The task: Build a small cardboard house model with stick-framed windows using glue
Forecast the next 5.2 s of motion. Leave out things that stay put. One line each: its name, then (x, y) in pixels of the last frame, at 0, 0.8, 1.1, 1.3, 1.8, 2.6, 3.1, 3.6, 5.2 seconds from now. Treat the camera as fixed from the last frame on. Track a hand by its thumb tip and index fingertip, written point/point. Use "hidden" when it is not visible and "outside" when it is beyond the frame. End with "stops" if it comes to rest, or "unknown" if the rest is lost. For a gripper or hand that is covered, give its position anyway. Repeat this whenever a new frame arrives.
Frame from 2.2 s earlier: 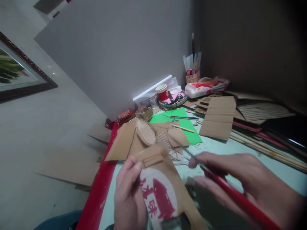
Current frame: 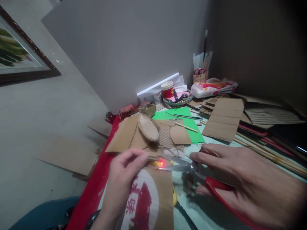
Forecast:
cardboard piece with red and white logo: (146, 206) (166, 207) (167, 205) (168, 203) (171, 203) (173, 197) (168, 199) (166, 197) (167, 202)
large red-handled scissors: (209, 180) (207, 178) (207, 177) (208, 181) (207, 176) (206, 168) (206, 168) (206, 168) hidden
left hand: (148, 152)/(147, 158) (155, 155)/(157, 150) (157, 157)/(156, 152) (157, 156)/(157, 152) (158, 163)/(160, 155) (161, 163)/(157, 153) (157, 159)/(155, 156) (152, 158)/(152, 157) (158, 159)/(156, 159)
right hand: (199, 178)/(203, 178) (205, 177)/(191, 172) (208, 179)/(187, 169) (207, 178)/(187, 171) unknown

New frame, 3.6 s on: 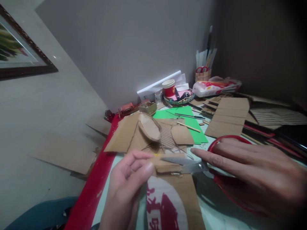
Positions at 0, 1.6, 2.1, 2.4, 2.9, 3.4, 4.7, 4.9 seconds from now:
cardboard piece with red and white logo: (171, 203) (172, 209) (166, 211) (167, 210) (178, 210) (171, 215) (177, 212) (192, 214)
large red-handled scissors: (213, 171) hidden hidden hidden (219, 184) (221, 189) (219, 176) (232, 164)
left hand: (155, 160)/(155, 158) (162, 161)/(160, 161) (158, 161)/(158, 162) (160, 161)/(158, 160) (158, 159)/(161, 159) (163, 159)/(165, 163) (162, 159)/(162, 160) (166, 161)/(167, 161)

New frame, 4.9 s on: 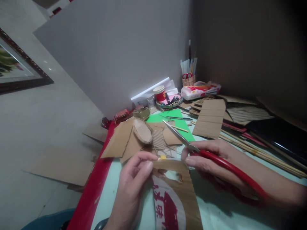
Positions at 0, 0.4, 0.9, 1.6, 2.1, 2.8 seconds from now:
cardboard piece with red and white logo: (174, 201) (175, 208) (164, 196) (149, 154) (142, 150) hidden
large red-handled scissors: (204, 157) (200, 167) (202, 165) (204, 161) (198, 132) (191, 126)
left hand: (153, 159)/(155, 160) (169, 167)/(164, 163) (148, 153)/(155, 150) (156, 159)/(153, 149) (137, 148)/(139, 146) unknown
right hand: (178, 160)/(190, 169) (180, 180)/(194, 182) (181, 175)/(193, 176) (183, 162)/(189, 164) (185, 131)/(187, 128) (184, 130)/(185, 123)

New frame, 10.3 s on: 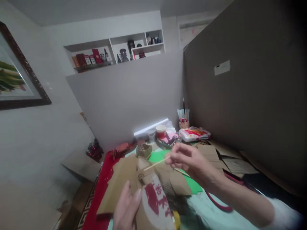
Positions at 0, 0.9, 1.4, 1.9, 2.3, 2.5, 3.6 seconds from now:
cardboard piece with red and white logo: (153, 199) outside outside outside outside outside outside
short thin wooden stick: (156, 164) (180, 201) (180, 207) (186, 210) (180, 217) stops
left hand: (137, 181)/(131, 174) (171, 200)/(167, 192) (165, 202)/(163, 203) (175, 205)/(169, 202) (177, 210)/(167, 204) (178, 210)/(160, 196) (173, 219)/(175, 218)
right hand: (167, 153)/(172, 158) (192, 192)/(200, 203) (190, 198)/(193, 206) (187, 207)/(194, 216) (186, 210)/(192, 222) (187, 211)/(195, 219) (191, 217)/(203, 229)

